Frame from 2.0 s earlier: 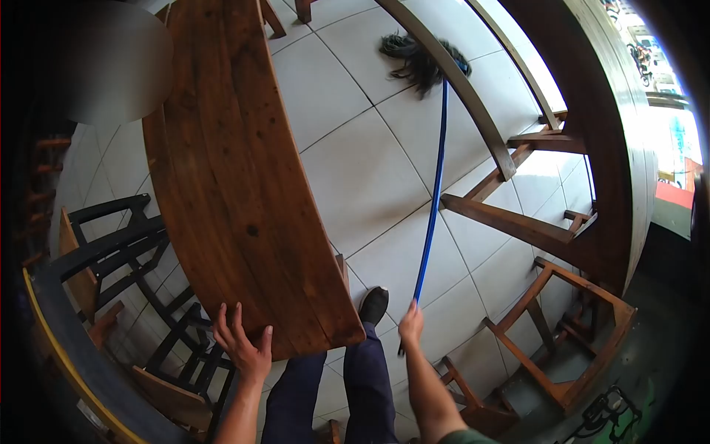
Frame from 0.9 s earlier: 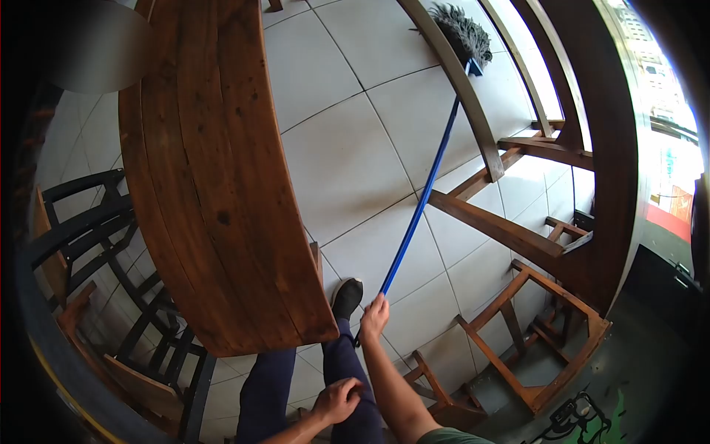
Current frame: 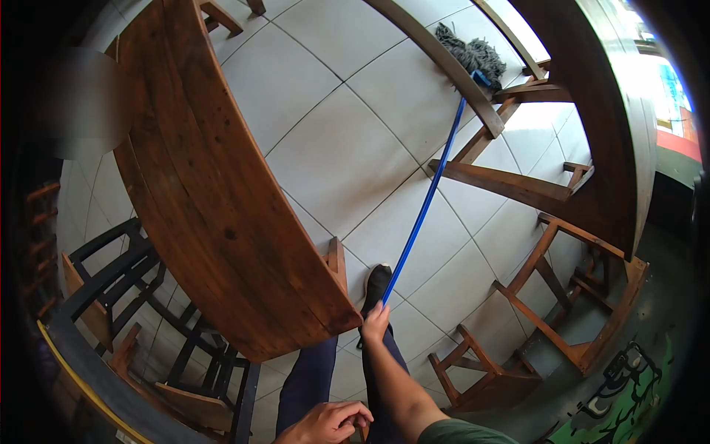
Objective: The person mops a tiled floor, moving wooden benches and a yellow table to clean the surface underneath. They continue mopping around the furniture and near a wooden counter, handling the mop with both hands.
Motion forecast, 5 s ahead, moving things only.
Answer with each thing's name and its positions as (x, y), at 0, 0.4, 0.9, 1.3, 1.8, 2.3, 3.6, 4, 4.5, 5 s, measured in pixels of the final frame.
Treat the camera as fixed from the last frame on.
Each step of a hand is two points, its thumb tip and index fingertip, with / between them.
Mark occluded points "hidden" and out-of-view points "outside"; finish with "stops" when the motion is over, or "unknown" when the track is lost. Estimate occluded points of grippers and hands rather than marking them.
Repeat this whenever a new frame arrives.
blue-handled string mop: (437, 178) (446, 141) (440, 231) (433, 302) (436, 360) (562, 220) (521, 430) (540, 413) (543, 383) (552, 376)
dark wooden plank bench: (216, 200) (216, 200) (216, 200) (205, 200) (288, 189) (309, 176) stops
left hand: (368, 430)/(367, 424) (346, 402)/(360, 394) (302, 360)/(308, 353) (235, 320)/(208, 323) (340, 304)/(310, 293) (375, 358)/(362, 344) unknown
right hand: (379, 301)/(377, 305) (410, 205)/(405, 215) (422, 381)/(424, 381) (476, 443)/(481, 443) outside (531, 263)/(523, 262) (466, 411)/(468, 404) (521, 384)/(515, 382) (540, 374)/(532, 377) (550, 351)/(545, 353)

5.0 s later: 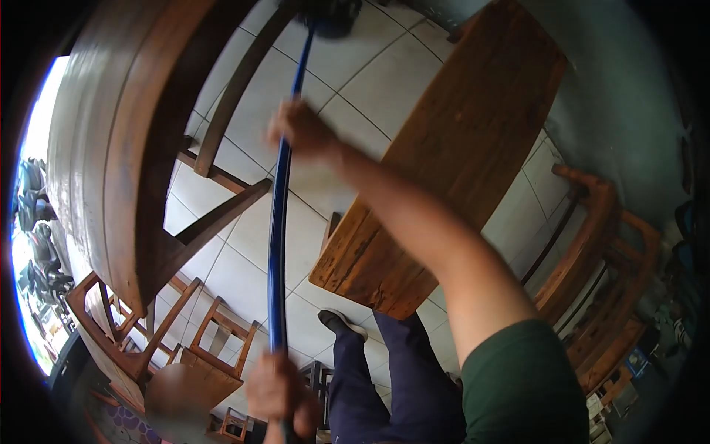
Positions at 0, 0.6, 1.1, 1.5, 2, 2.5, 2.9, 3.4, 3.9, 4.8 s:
blue-handled string mop: (283, 172) (298, 143) (306, 186) (295, 196) (244, 227) (316, 201) (306, 176) (268, 151) (264, 190) (257, 187)
left hand: (315, 392)/(310, 392) (325, 390)/(317, 392) (336, 429)/(323, 411) (316, 381)/(320, 380) (318, 437)/(330, 436) (320, 403)/(329, 404) (307, 375)/(323, 375) (276, 253)/(284, 263) (309, 309)/(316, 314) (287, 262)/(299, 278)
right hand: (267, 145)/(283, 145) (279, 194)/(288, 191) (312, 195)/(302, 202) (287, 116)/(294, 103) (244, 274)/(259, 229) (301, 211)/(320, 186) (309, 208)/(312, 172) (448, 235)/(463, 206) (444, 236)/(463, 205) unknown

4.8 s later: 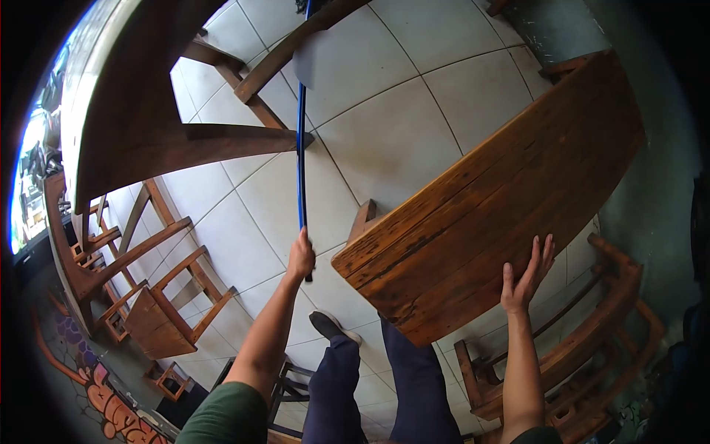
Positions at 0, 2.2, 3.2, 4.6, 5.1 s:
blue-handled string mop: (301, 133) hidden outside outside (193, 438)
brown wooden plank bench: (505, 205) hidden (467, 91) stops

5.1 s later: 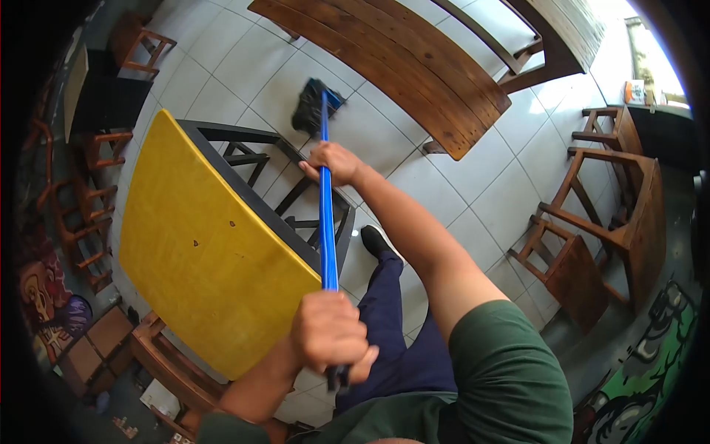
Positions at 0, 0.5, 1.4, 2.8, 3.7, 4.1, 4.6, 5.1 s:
blue-handled string mop: (325, 189) (373, 284) (479, 346) (530, 400) (535, 399) (533, 404) (545, 388) (508, 407)
left hand: (368, 347)/(334, 348) outside outside (550, 413)/(549, 406) (561, 412)/(562, 407) (550, 432)/(547, 426) (546, 440)/(547, 430) (509, 442)/(509, 435)
right hand: (303, 167)/(320, 171) (333, 235)/(345, 242) (448, 302)/(448, 310) (520, 382)/(512, 386) (531, 383)/(523, 383) (524, 379)/(514, 382) (543, 358)/(532, 359) (500, 381)/(493, 386)

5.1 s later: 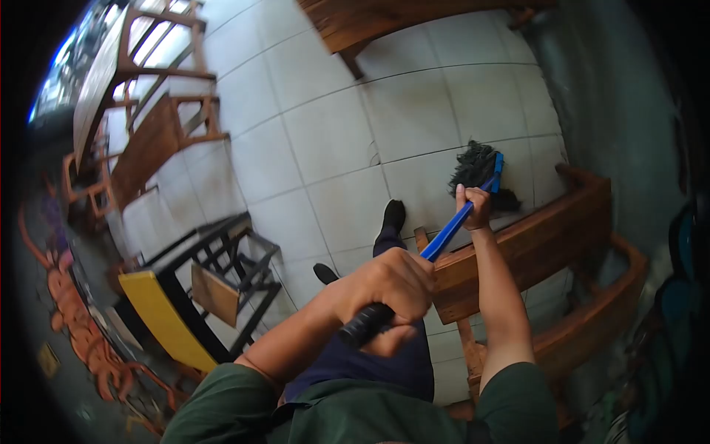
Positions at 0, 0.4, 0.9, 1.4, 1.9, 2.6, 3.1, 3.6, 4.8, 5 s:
blue-handled string mop: (460, 216) (237, 286) (194, 294) (340, 279) (247, 366) (317, 290) (336, 278) (273, 329) (263, 392) (266, 398)
left hand: (401, 329)/(372, 306) (220, 404)/(209, 397) (189, 384)/(188, 380) (275, 351)/(273, 342) (245, 436)/(239, 431) (270, 326)/(246, 316) (231, 270)/(211, 271) (285, 391)/(286, 383) (277, 423)/(285, 421) (275, 429)/(283, 428)
right hand: (454, 184)/(461, 203) (261, 249)/(276, 252) (200, 277)/(213, 274) (367, 235)/(380, 243) (262, 335)/(273, 337) (329, 319)/(338, 314) (356, 311)/(361, 308) (276, 291)/(288, 290) (268, 378)/(270, 374) (272, 385)/(274, 381)

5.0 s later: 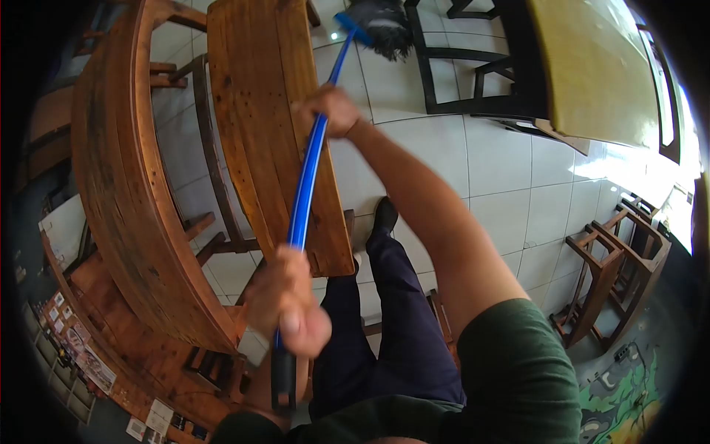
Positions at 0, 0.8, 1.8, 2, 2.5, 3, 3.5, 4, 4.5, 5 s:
blue-handled string mop: (318, 133) (456, 323) (435, 391) (408, 398) (368, 396) (339, 386) (281, 407) (301, 403) (333, 414) (356, 402)
left hand: (296, 306)/(295, 314) (444, 418)/(412, 401) outside outside outside (297, 427)/(291, 418) outside (276, 429)/(272, 420) outside/(288, 441) (316, 422)/(314, 421)
right hand: (298, 111)/(312, 119) (433, 272)/(427, 286) (421, 341)/(414, 346) (385, 348)/(380, 347) (359, 352)/(356, 348) (350, 348)/(348, 348) (273, 372)/(273, 367) (309, 379)/(307, 376) (325, 399)/(321, 397) (353, 403)/(347, 399)

